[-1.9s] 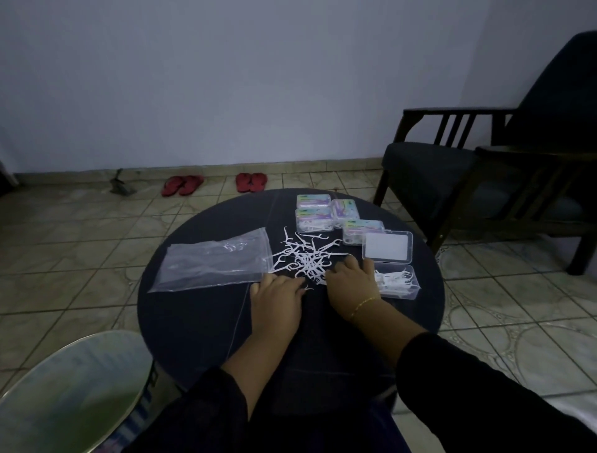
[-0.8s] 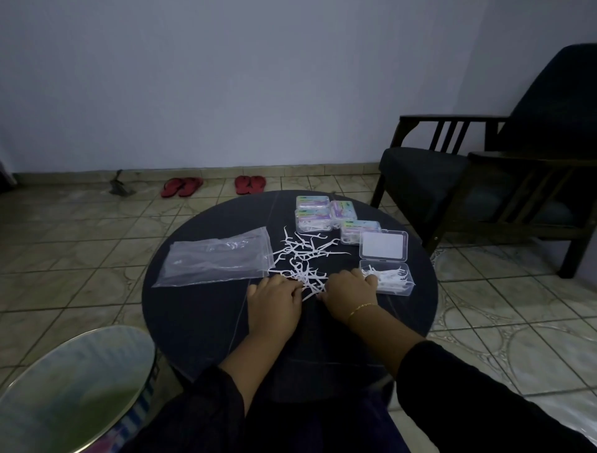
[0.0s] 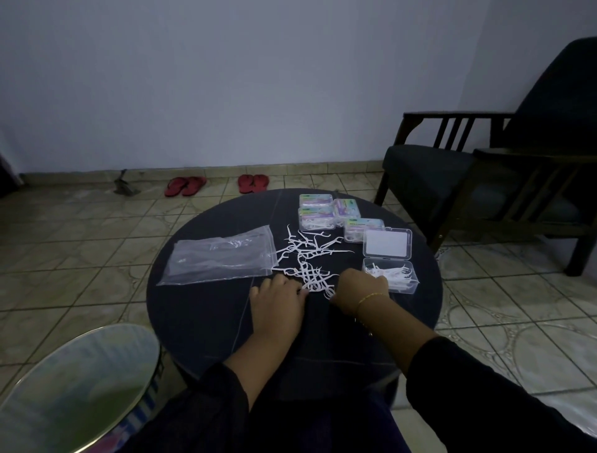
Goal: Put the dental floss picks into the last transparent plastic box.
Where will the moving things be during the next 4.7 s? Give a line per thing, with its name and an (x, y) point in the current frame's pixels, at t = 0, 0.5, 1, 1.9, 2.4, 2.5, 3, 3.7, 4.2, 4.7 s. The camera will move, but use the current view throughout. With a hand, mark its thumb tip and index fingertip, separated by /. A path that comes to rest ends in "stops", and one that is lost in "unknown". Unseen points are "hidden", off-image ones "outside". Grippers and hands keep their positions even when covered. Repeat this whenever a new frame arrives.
bunch of white floss picks: (330, 293) (333, 301) (343, 307) (401, 255) (401, 266) hidden hidden hidden hidden hidden
bunch of white floss picks: (304, 283) (308, 279) (304, 279) (365, 251) (385, 264) hidden hidden hidden hidden hidden
bunch of white floss picks: hidden hidden hidden hidden hidden hidden hidden (328, 274) (328, 274) (316, 275)
left hand: (305, 284)/(301, 281) (294, 284)/(292, 277) (295, 290)/(290, 285) (359, 248)/(359, 246) (389, 273)/(381, 255) (387, 276)/(373, 255) (382, 275)/(374, 268) (380, 280)/(371, 243) (313, 281)/(303, 250) (308, 280)/(308, 259)
right hand: (335, 290)/(342, 286) (337, 311)/(346, 295) (350, 319)/(361, 313) (402, 246)/(398, 241) (415, 266)/(406, 258) (411, 268)/(404, 260) (394, 276)/(391, 274) (397, 272)/(404, 261) (332, 285)/(340, 281) (321, 276)/(326, 272)

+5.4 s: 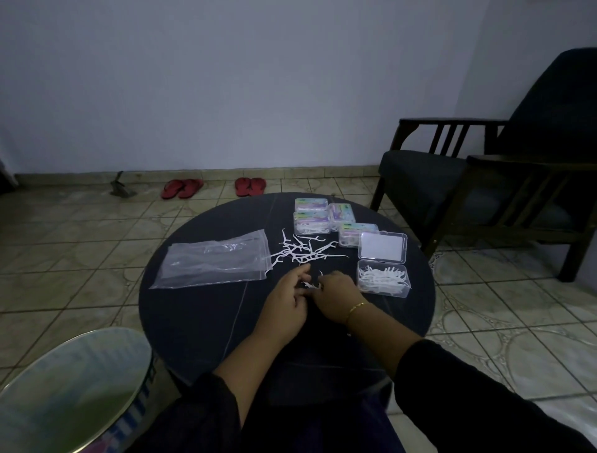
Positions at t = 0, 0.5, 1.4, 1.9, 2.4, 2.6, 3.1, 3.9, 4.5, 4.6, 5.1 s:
clear plastic box with hinged lid: (383, 268) (383, 268) (383, 268) (383, 268) (383, 268) (383, 268) (379, 266) (372, 266) (368, 263) stops
white floss pick: (312, 286) (312, 290) (324, 266) (375, 262) (358, 268) hidden hidden hidden hidden hidden hidden
bunch of white floss picks: (306, 289) (307, 294) (330, 302) (330, 302) (339, 301) (334, 301) (335, 296) (364, 268) hidden hidden hidden
left hand: (296, 298)/(309, 264) (297, 295)/(306, 263) (302, 289)/(307, 264) (324, 289)/(329, 273) (334, 304)/(342, 285) (326, 296)/(335, 290) (324, 294)/(330, 292) (369, 264)/(357, 236) (361, 273)/(350, 249) (357, 271)/(354, 256) (352, 272)/(349, 253)
right hand: (309, 285)/(320, 287) (321, 289)/(323, 279) (334, 262)/(336, 270) (375, 259)/(377, 261) (356, 271)/(353, 265) (351, 272)/(348, 267) (385, 272)/(382, 262) (393, 266)/(389, 257) (378, 273)/(378, 248) (372, 273)/(366, 246) (364, 273)/(366, 254)

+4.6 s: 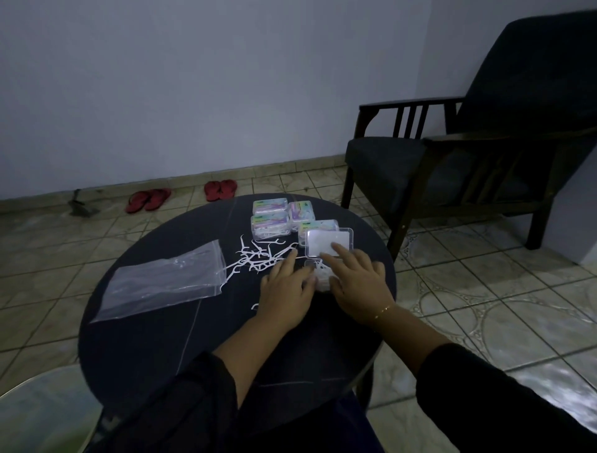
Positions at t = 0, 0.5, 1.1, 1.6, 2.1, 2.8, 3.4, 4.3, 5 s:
white floss pick: (256, 306) (258, 307) (261, 307) (271, 307) (318, 267) hidden hidden hidden hidden
left hand: (314, 274)/(312, 257) (309, 275)/(307, 255) (243, 300)/(252, 297) (256, 286)/(264, 282) (265, 258)/(270, 255) (277, 265)/(276, 269) (313, 267)/(305, 247) (313, 275)/(311, 255) (314, 276)/(306, 255)
right hand: (329, 274)/(322, 246) (321, 275)/(324, 254) (267, 305)/(266, 294) (275, 305)/(284, 286) (316, 259)/(321, 255) (343, 260)/(345, 256) (354, 265)/(352, 257) (322, 270)/(321, 251) (344, 266)/(349, 263)

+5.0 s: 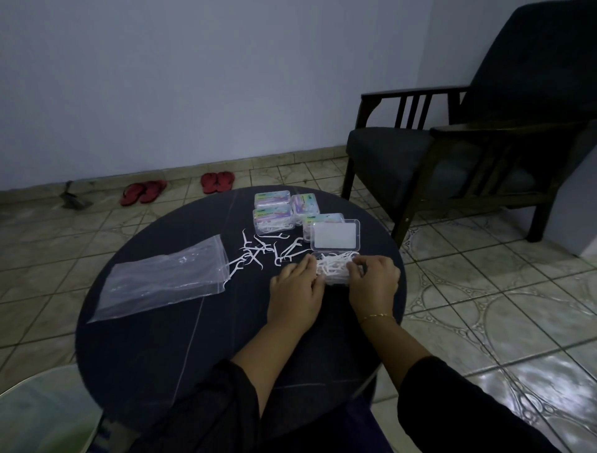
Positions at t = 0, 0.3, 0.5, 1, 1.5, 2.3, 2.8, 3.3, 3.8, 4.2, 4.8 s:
bunch of white floss picks: (263, 250) (263, 250) (263, 250) (275, 236) (271, 249) (272, 252) (266, 236) (310, 234) (334, 251) hidden hidden
bunch of white floss picks: (291, 251) (291, 251) (291, 251) (275, 254) (274, 265) (271, 283) (258, 272) (324, 256) (355, 255) hidden hidden
left hand: (321, 272)/(312, 250) (318, 270)/(308, 246) (288, 262)/(286, 235) (267, 253)/(281, 230) (266, 247)/(272, 245) (270, 260)/(267, 259) (262, 243)/(266, 242) (304, 238)/(305, 230) (331, 247)/(333, 233) (337, 266)/(335, 243) (336, 260)/(329, 241)
right hand: (352, 262)/(356, 259) (351, 255)/(353, 254) (320, 254)/(316, 237) (281, 255)/(280, 243) (280, 252)/(280, 249) (279, 287)/(284, 274) (269, 270)/(275, 260) (327, 255)/(332, 245) (355, 242)/(358, 241) (345, 256)/(341, 234) (340, 259)/(342, 247)

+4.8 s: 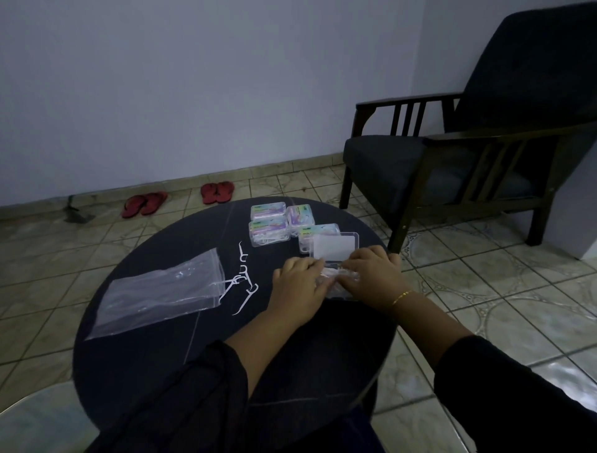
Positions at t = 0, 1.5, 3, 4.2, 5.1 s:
bunch of white floss picks: (241, 290) (251, 284) (242, 323) (264, 298) (335, 272)
white floss pick: (243, 253) (237, 248) (239, 282) (293, 271) hidden
left hand: (330, 273)/(323, 253) (246, 285)/(251, 290) (245, 333)/(240, 325) (262, 302)/(263, 300) (328, 265)/(332, 255)
right hand: (334, 271)/(336, 259) (245, 269)/(233, 251) (248, 291)/(255, 273) (302, 267)/(303, 269) (350, 274)/(353, 257)

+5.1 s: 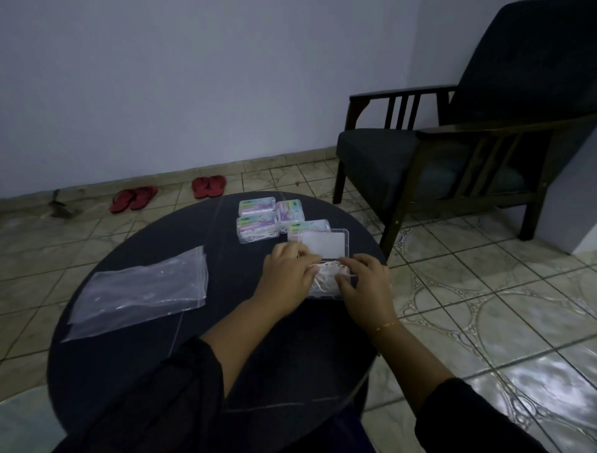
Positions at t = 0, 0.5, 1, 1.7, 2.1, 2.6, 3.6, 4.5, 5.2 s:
clear plastic box with hinged lid: (326, 267) (302, 267) (296, 271) (292, 268) (291, 269) (290, 268) (285, 262) (286, 270) (285, 267)
left hand: (317, 263)/(321, 252) (297, 287)/(281, 256) (287, 289)/(254, 266) (284, 282)/(268, 260) (303, 289)/(254, 262) (291, 283)/(263, 259) (289, 280)/(281, 251) (276, 302)/(247, 272) (285, 287)/(260, 250)
right hand: (339, 272)/(342, 255) (317, 281)/(317, 260) (330, 280)/(334, 277) (307, 284)/(316, 265) (312, 281)/(322, 266) (312, 280)/(313, 268) (290, 289)/(285, 253) (299, 277)/(307, 248) (293, 285)/(306, 253)

